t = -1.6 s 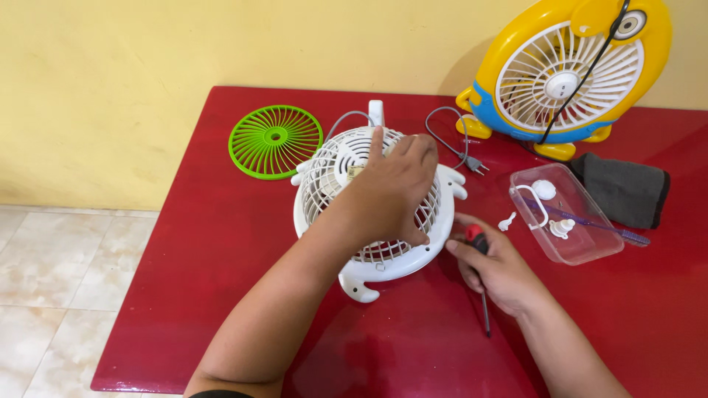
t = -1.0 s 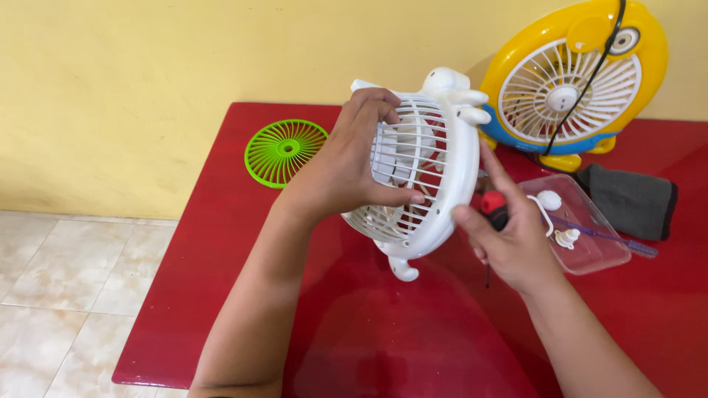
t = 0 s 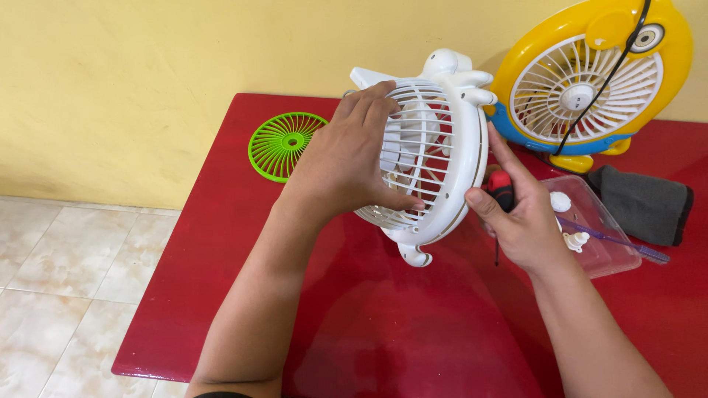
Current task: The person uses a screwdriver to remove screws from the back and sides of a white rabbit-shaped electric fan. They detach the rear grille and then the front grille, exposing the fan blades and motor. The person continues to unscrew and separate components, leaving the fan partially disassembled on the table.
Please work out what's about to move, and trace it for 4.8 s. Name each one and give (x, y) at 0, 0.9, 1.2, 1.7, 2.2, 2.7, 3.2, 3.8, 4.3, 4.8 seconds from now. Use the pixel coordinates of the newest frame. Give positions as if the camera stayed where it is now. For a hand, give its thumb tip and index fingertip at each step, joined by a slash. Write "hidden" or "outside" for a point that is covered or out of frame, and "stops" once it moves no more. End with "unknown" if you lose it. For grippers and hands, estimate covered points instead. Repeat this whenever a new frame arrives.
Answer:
white rabbit fan body with cage grille: (418, 158) (363, 142) (352, 139) (347, 142) (354, 153) (375, 155) (355, 196) (348, 211) (400, 234) (375, 245)
white spoked front fan frame: (478, 164) (447, 165) (433, 170) (428, 174) (415, 151) stops
red and black screwdriver: (500, 205) (532, 222) (516, 233) (484, 229) (478, 222) (445, 187) (448, 188) (475, 198) (524, 184) (458, 170)
left hand: (416, 209)/(390, 103) (368, 189)/(329, 78) (355, 191)/(318, 84) (344, 190)/(313, 98) (345, 204)/(325, 112) (373, 202)/(366, 113) (386, 167)/(373, 102) (337, 188)/(314, 173) (353, 230)/(338, 220) (342, 248)/(342, 176)
right hand: (466, 196)/(485, 130) (506, 198)/(516, 155) (481, 209)/(513, 168) (460, 230)/(463, 203) (443, 221)/(442, 197) (405, 183)/(409, 167) (410, 189)/(417, 178) (435, 194)/(434, 170) (475, 185)/(479, 156) (418, 185)/(419, 153)

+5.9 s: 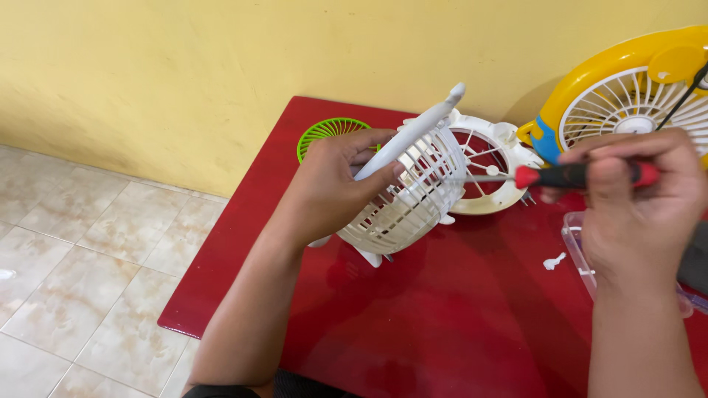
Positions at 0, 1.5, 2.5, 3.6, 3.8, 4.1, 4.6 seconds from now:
white rabbit fan body with cage grille: (404, 186) (411, 170) (408, 168) (400, 165) stops
red and black screwdriver: (553, 177) (480, 176) (469, 172) (466, 164) (464, 166) (468, 170) (468, 173)
left hand: (403, 166)/(402, 135) (418, 142)/(413, 115) (412, 143)/(397, 112) (405, 142)/(391, 112) stops
right hand: (599, 166)/(598, 167) (480, 190)/(481, 190) (475, 168)/(467, 182) (470, 170)/(472, 170) (467, 178)/(466, 178) (470, 166)/(462, 169) (461, 180)/(468, 174)

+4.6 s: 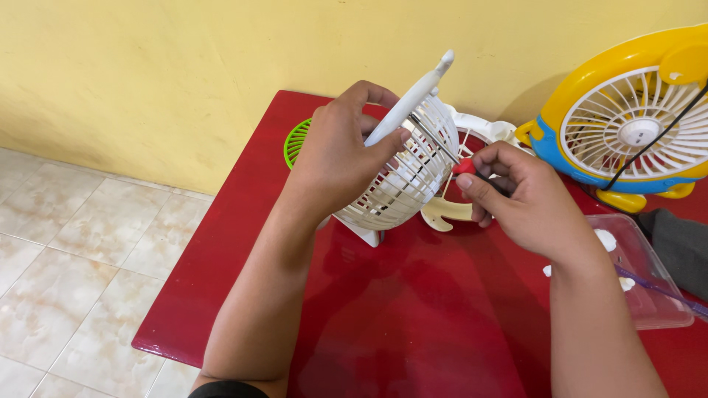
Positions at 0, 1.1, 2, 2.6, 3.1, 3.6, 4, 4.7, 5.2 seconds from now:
white rabbit fan body with cage grille: (400, 164) (407, 163) (388, 173) (393, 213) (411, 197) (420, 193) (424, 192) (420, 176) (423, 175)
red and black screwdriver: (470, 172) (645, 268) (525, 196) (452, 139) (489, 127) (509, 114) (523, 111) (488, 166) (491, 163)
left hand: (407, 134)/(394, 109) (410, 136)/(398, 104) (385, 137)/(375, 105) (423, 186)/(421, 153) (369, 210)/(366, 160) (369, 180)/(369, 151) (384, 160)/(378, 135) (391, 136)/(380, 114) (396, 134)/(388, 109)
right hand: (463, 180)/(469, 174) (641, 273)/(662, 242) (525, 216)/(524, 178) (440, 160)/(457, 122) (469, 151)/(490, 118) (488, 135)/(509, 103) (506, 129)/(523, 101) (484, 187)/(492, 150) (483, 183)/(493, 144)

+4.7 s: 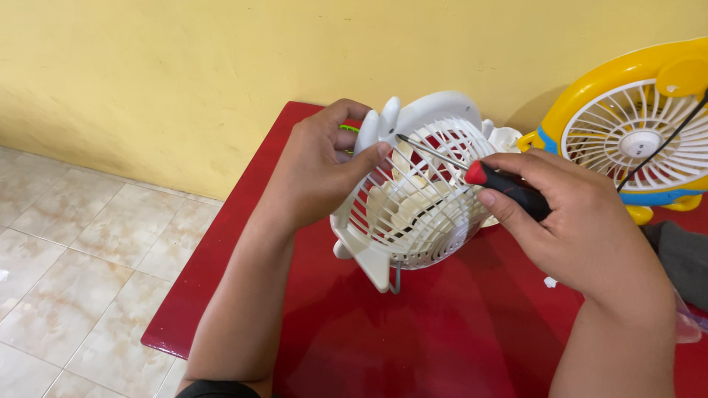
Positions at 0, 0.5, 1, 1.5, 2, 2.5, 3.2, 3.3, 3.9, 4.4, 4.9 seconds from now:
red and black screwdriver: (487, 177) (490, 174) (493, 177) (519, 169) (505, 169) (502, 170) (496, 176) (495, 177) (474, 182) (469, 180) (472, 176)
right hand: (483, 198)/(491, 161) (482, 194)/(492, 155) (495, 184)/(508, 159) (510, 184)/(534, 152) (497, 184)/(522, 151) (496, 186)/(521, 154) (495, 194)/(518, 154) (493, 199)/(513, 155) (464, 209)/(487, 161) (458, 212)/(483, 174) (482, 201)/(486, 166)

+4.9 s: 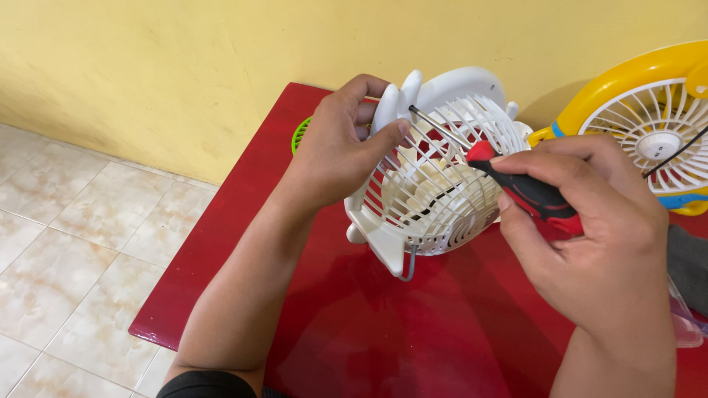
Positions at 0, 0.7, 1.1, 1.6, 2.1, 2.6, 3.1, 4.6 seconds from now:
white rabbit fan body with cage grille: (431, 167) (435, 165) (441, 163) (443, 158) (443, 160) (425, 153) (428, 147) (442, 149)
red and black screwdriver: (496, 168) (565, 171) outside (675, 232) (645, 204) (505, 189) (502, 179) (552, 171)
left hand: (406, 124)/(401, 101) (408, 122)/(400, 98) (403, 122)/(394, 98) (404, 118)/(396, 95) (408, 116)/(400, 95) (382, 90)/(381, 84) (347, 90)/(356, 99) (387, 123)/(382, 84)
right hand: (505, 195)/(513, 157) (570, 209)/(583, 167) outside (681, 236)/(684, 225) (635, 190)/(640, 186) (451, 220)/(469, 129) (448, 212)/(476, 125) (491, 167)/(518, 113)

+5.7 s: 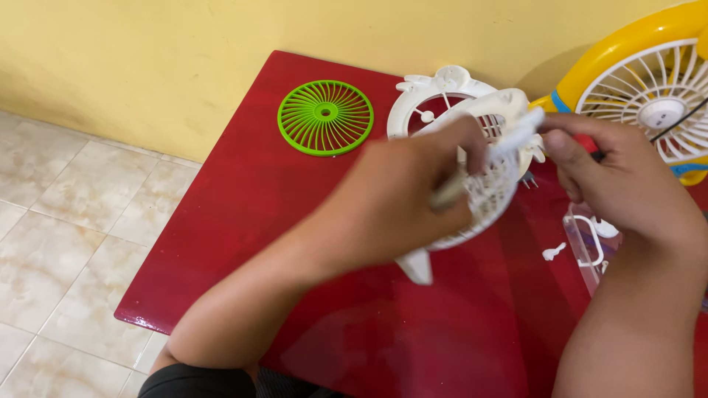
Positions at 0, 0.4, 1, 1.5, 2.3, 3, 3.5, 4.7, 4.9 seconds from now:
white rabbit fan body with cage grille: (465, 177) (395, 114) (387, 110) (382, 109) (401, 123) (407, 113) (432, 114) (457, 122) (464, 125)
red and black screwdriver: (584, 147) (529, 171) (456, 171) (452, 170) (617, 199) (540, 152) (586, 129) (608, 126) (595, 126)
left hand: (450, 209)/(457, 170) (380, 85)/(357, 63) (356, 70)/(340, 50) (352, 64)/(337, 42) (400, 89)/(387, 60) (315, 64)/(297, 20) (314, 56)/(301, 19) (346, 47)/(339, 44) (360, 56)/(351, 47)
right hand: (550, 141)/(535, 135) (502, 188)/(504, 166) (457, 182)/(449, 169) (452, 180)/(446, 169) (605, 213)/(617, 203) (511, 128)/(517, 90) (545, 111)/(543, 94) (574, 100)/(564, 88) (559, 109)/(553, 92)

